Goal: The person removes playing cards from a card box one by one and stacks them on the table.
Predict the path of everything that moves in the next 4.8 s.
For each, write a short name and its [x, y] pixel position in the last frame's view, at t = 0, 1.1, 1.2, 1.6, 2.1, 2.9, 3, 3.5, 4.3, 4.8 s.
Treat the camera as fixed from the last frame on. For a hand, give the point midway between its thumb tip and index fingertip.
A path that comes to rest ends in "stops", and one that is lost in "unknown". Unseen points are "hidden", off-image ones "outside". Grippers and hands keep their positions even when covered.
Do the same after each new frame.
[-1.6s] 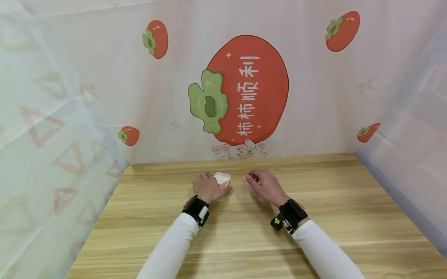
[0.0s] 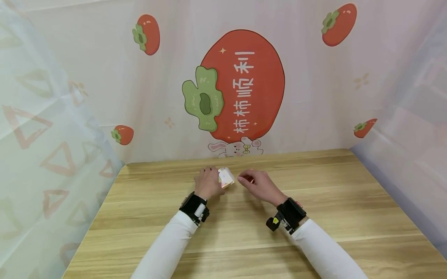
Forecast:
left hand: [217, 184] [225, 183] stops
right hand: [235, 180] [232, 181] [233, 182] [235, 182] [235, 184] [243, 180] [244, 179] [247, 175] [237, 188] [238, 189]

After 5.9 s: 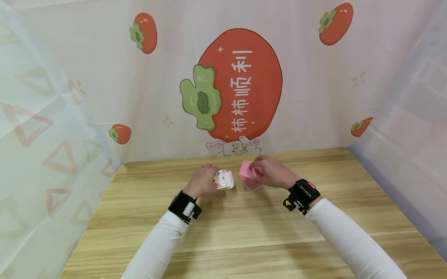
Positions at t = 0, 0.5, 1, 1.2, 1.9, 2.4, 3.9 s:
playing card box: [221, 180] [218, 179] [216, 176] stops

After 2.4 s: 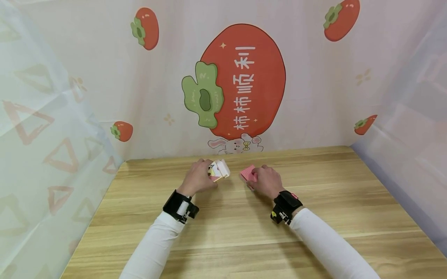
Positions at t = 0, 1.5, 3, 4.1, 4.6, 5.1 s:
playing card box: [217, 171] [217, 172] [217, 172] [222, 173] [226, 175] [228, 177]
left hand: [211, 176] [212, 177] [212, 177] [217, 177] [221, 179] [225, 180]
right hand: [247, 179] [246, 180] [246, 178] [260, 169] [246, 168] [234, 176]

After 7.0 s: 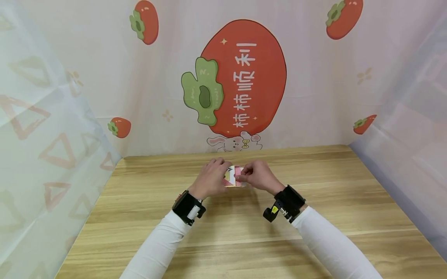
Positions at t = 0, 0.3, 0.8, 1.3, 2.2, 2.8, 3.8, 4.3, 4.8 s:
right hand: [236, 180] [239, 179] [243, 179] [245, 178] [240, 175] [235, 186] [236, 186] [237, 187] [241, 187]

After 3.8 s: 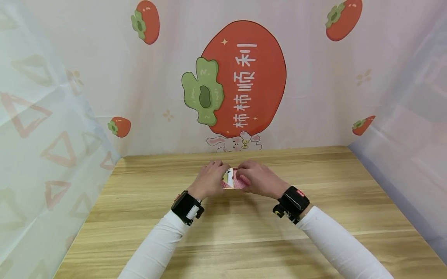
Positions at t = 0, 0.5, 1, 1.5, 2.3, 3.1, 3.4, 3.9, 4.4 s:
playing card box: [226, 178] [226, 178] [225, 179] [224, 179] [222, 179] [217, 175] stops
pink-backed playing card: [239, 181] [239, 180] [240, 179] [242, 178] [247, 172] [252, 166] [252, 167] [249, 170] [248, 170]
left hand: [224, 180] [224, 181] [223, 181] [221, 181] [217, 181] [211, 178] stops
right hand: [235, 185] [236, 187] [240, 187] [244, 186] [248, 182] [252, 174] [250, 176] [247, 177] [246, 179]

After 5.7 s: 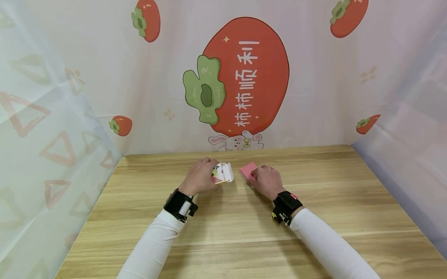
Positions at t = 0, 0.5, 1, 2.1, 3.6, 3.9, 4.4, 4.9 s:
left hand: [214, 177] [214, 177] [214, 177] [215, 178] [221, 179] stops
right hand: [247, 180] [247, 180] [246, 181] [247, 180] [230, 176] [230, 179] [233, 180] [233, 181]

